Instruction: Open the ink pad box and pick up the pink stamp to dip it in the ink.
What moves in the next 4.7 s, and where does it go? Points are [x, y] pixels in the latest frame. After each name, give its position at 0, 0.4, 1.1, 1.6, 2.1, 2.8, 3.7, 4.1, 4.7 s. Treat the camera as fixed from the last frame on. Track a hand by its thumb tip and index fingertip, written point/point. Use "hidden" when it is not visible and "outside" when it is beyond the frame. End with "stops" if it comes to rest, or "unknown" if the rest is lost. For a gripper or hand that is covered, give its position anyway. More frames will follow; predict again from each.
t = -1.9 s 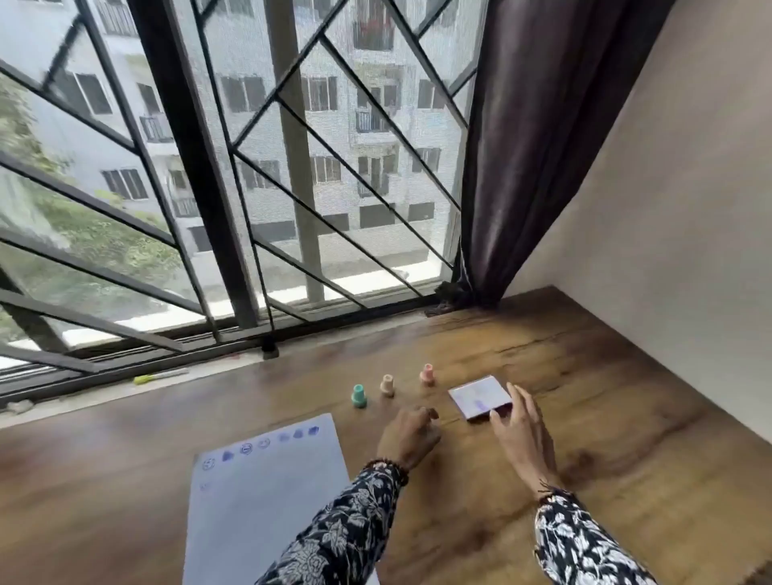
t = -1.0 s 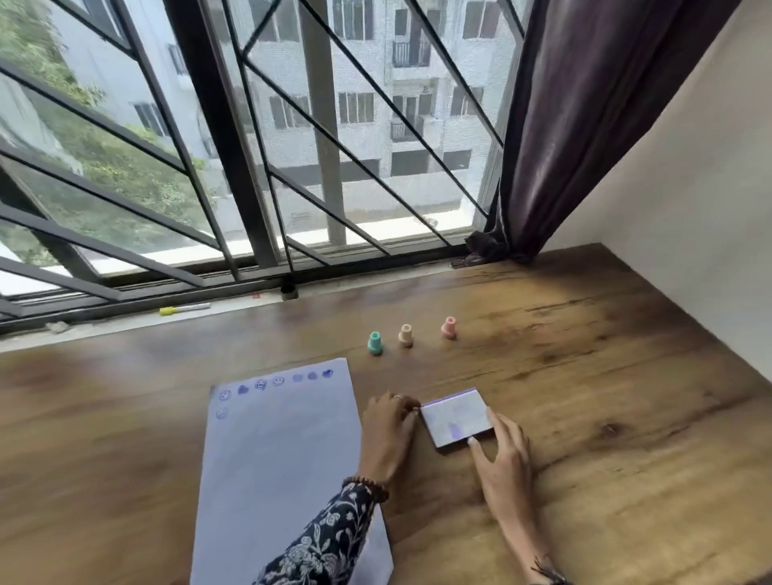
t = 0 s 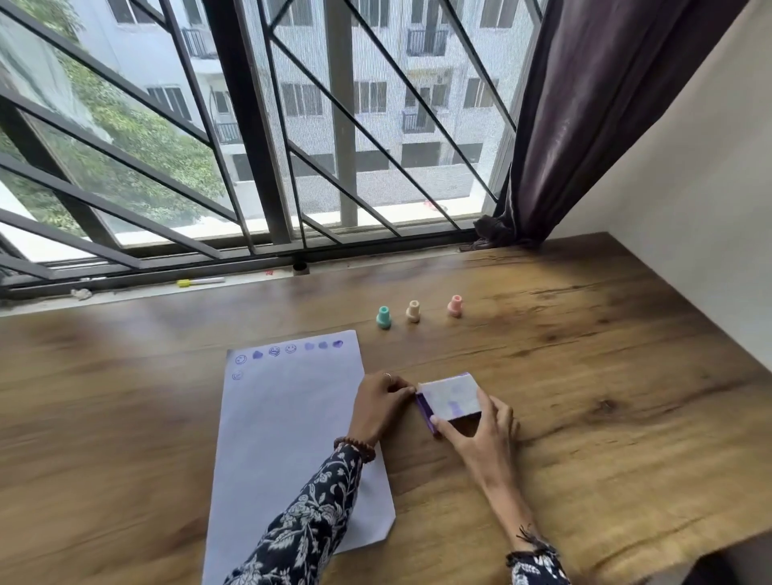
pink stamp: [455, 306] [455, 306] [455, 306] [454, 312] [442, 349] [462, 372] [457, 398] [446, 407] [437, 409]
pink stamp cap with yellow smiley: hidden hidden hidden hidden [431, 348] [404, 381] stops
left hand: [414, 388]/[416, 394] [416, 388]/[417, 394] [441, 337]/[441, 338] [445, 316]/[452, 311] [435, 341]/[443, 339] [415, 384]/[415, 366] [434, 436]/[416, 380] stops
right hand: [430, 422]/[472, 386] [525, 371]/[509, 385] [489, 335]/[491, 326] [451, 318]/[453, 307] [442, 347]/[442, 346] [471, 372]/[461, 371] [453, 396]/[454, 388] [447, 398]/[444, 395] [436, 396]/[433, 399]

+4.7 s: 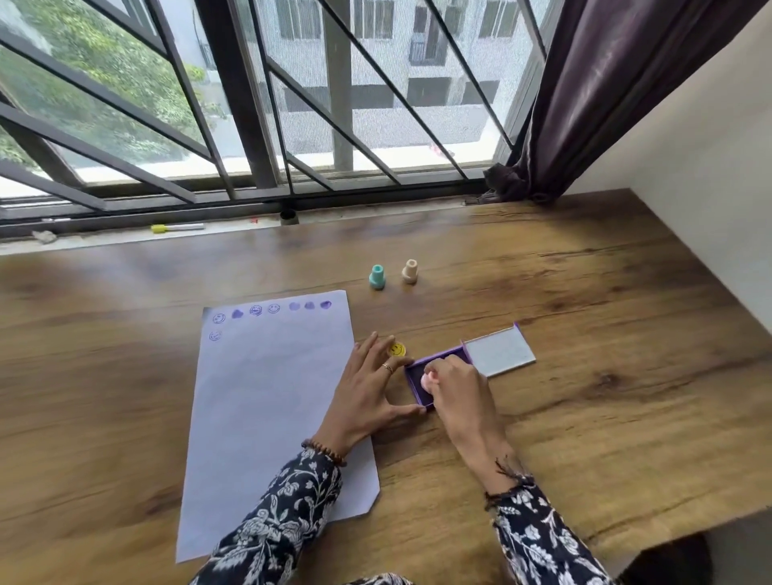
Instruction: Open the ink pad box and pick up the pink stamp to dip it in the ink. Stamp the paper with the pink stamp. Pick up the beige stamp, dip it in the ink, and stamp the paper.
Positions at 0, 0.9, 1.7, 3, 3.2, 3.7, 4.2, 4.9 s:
pink stamp: [429, 381] [272, 333] [228, 323] [418, 323] [437, 324] [421, 324] [413, 317] [458, 278]
pink stamp cap with yellow smiley: [397, 350] [397, 350] [397, 350] [397, 350] [399, 348] [404, 327] [401, 319] hidden
left hand: [425, 405]/[411, 353] [175, 363]/[186, 316] [214, 370]/[212, 316] [373, 356]/[376, 334] [398, 356]/[405, 333] [405, 327]/[416, 328] [401, 320]/[410, 315] [462, 283]/[453, 280]
right hand: [429, 368]/[426, 370] [265, 331]/[267, 326] [234, 315]/[241, 315] [425, 322]/[414, 318] [441, 323]/[434, 320] [416, 334]/[414, 316] [411, 311]/[407, 306] [457, 289]/[456, 275]

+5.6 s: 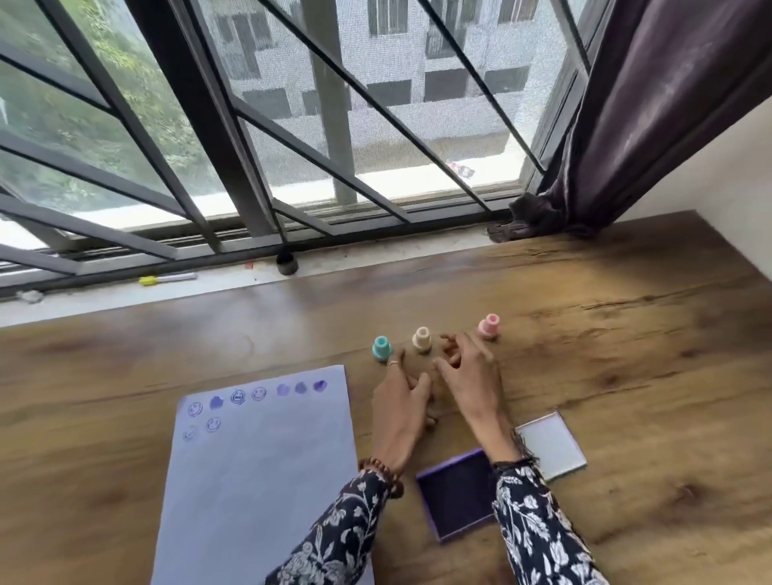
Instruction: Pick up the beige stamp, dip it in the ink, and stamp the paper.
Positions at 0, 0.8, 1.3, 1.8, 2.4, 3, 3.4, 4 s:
beige stamp: [421, 339] [455, 442] [483, 495] [491, 507] [453, 494] [247, 455] [237, 420] [235, 415]
beige stamp cap with orange heart: hidden [438, 435] [400, 467] stops
left hand: [425, 372]/[425, 366] [438, 441]/[448, 432] [409, 473]/[413, 454] [451, 543]/[425, 452] [446, 534]/[424, 455] [197, 489]/[182, 425] [190, 473]/[183, 407] [190, 471]/[183, 406]
right hand: [438, 357]/[440, 341] [452, 442]/[450, 444] [488, 484]/[473, 498] [477, 516]/[478, 503] [460, 484]/[455, 481] [229, 460]/[238, 448] [228, 422]/[238, 412] [230, 410]/[241, 409]

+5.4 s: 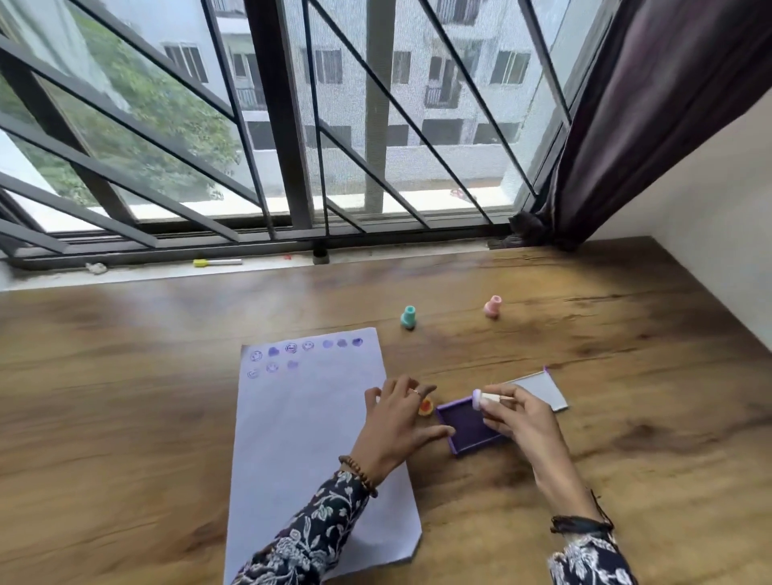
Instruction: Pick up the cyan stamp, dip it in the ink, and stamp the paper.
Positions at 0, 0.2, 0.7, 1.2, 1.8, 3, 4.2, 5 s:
beige stamp: [486, 399] [487, 404] [467, 403] [458, 408] [449, 396] [455, 309] stops
cyan stamp: [408, 317] [408, 317] [408, 317] [408, 317] [408, 317] [408, 317] [461, 364] [504, 410]
cyan stamp cap with yellow sticker: hidden hidden hidden hidden hidden hidden [439, 369] [428, 383]
left hand: [453, 424]/[436, 382] [459, 445]/[440, 386] [432, 427]/[432, 400] [437, 411]/[435, 392] [433, 394]/[434, 373] [455, 318]/[454, 312] [448, 381]/[449, 361] [468, 455]/[445, 381]
right hand: [479, 398]/[482, 392] [483, 404]/[480, 398] [462, 401]/[463, 395] [452, 416]/[454, 404] [447, 402]/[447, 382] [465, 318]/[467, 304] [473, 357]/[462, 381] [503, 407]/[502, 405]

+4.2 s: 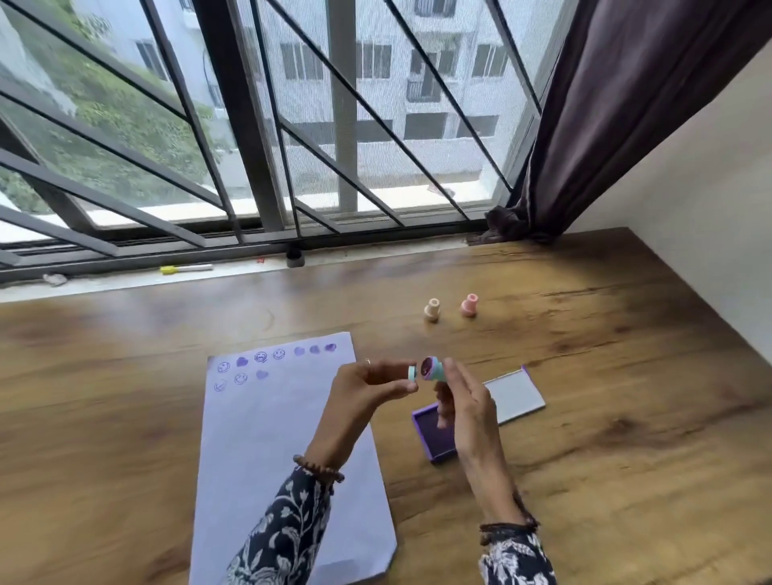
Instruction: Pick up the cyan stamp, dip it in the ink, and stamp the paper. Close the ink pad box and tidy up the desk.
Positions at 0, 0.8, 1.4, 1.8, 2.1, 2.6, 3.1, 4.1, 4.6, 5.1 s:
cyan stamp: [433, 369] [479, 413] [472, 421] [472, 418] [325, 403] [280, 365] [279, 366] [439, 381] [426, 375] [416, 363]
cyan stamp cap with yellow sticker: [411, 374] [402, 388] [396, 398] [396, 398] [396, 398] [396, 398] [396, 398] [395, 398] [409, 377] [404, 365]
left hand: [419, 388]/[420, 366] [445, 461]/[421, 385] [441, 454]/[425, 394] [427, 451]/[400, 381] [276, 420]/[247, 370] [228, 421]/[214, 356] [227, 420]/[212, 353] [393, 405]/[401, 375] [409, 379]/[419, 372] [407, 370]/[413, 357]
right hand: [445, 360]/[434, 386] [479, 410]/[477, 408] [482, 414]/[471, 407] [471, 419]/[467, 408] [313, 409]/[315, 402] [280, 366]/[285, 359] [289, 362]/[290, 369] [433, 381]/[431, 381] [424, 384]/[421, 364] [416, 364]/[412, 356]

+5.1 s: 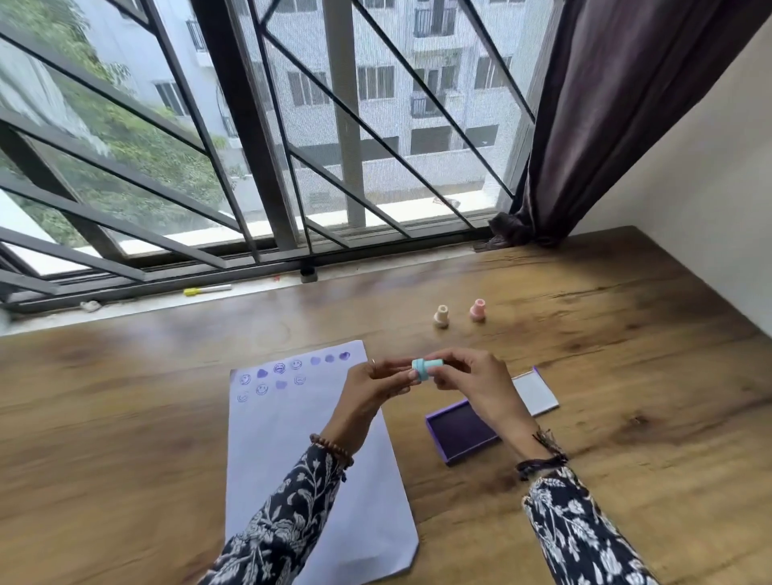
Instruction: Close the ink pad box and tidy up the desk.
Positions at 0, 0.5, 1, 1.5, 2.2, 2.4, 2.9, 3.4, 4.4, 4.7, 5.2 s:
purple ink pad box with white lid: [462, 431] [462, 431] [462, 431] [462, 431] [447, 425] [445, 425] [451, 427] stops
cyan stamp: [427, 367] [412, 343] [395, 324] stops
left hand: [419, 373]/[424, 361] [411, 356]/[408, 346] [392, 329]/[385, 320] [467, 462]/[428, 391] [445, 453]/[415, 405] [443, 449]/[414, 403] [405, 439]/[402, 402] [383, 431]/[405, 407] stops
right hand: [427, 367]/[424, 360] [417, 356]/[415, 342] [403, 333]/[400, 320] [519, 395]/[516, 389] [517, 415]/[536, 390] [514, 413]/[530, 374] [448, 467]/[439, 449] [435, 453]/[460, 412] [436, 470]/[463, 429] [437, 469]/[464, 428] [432, 462]/[461, 421]

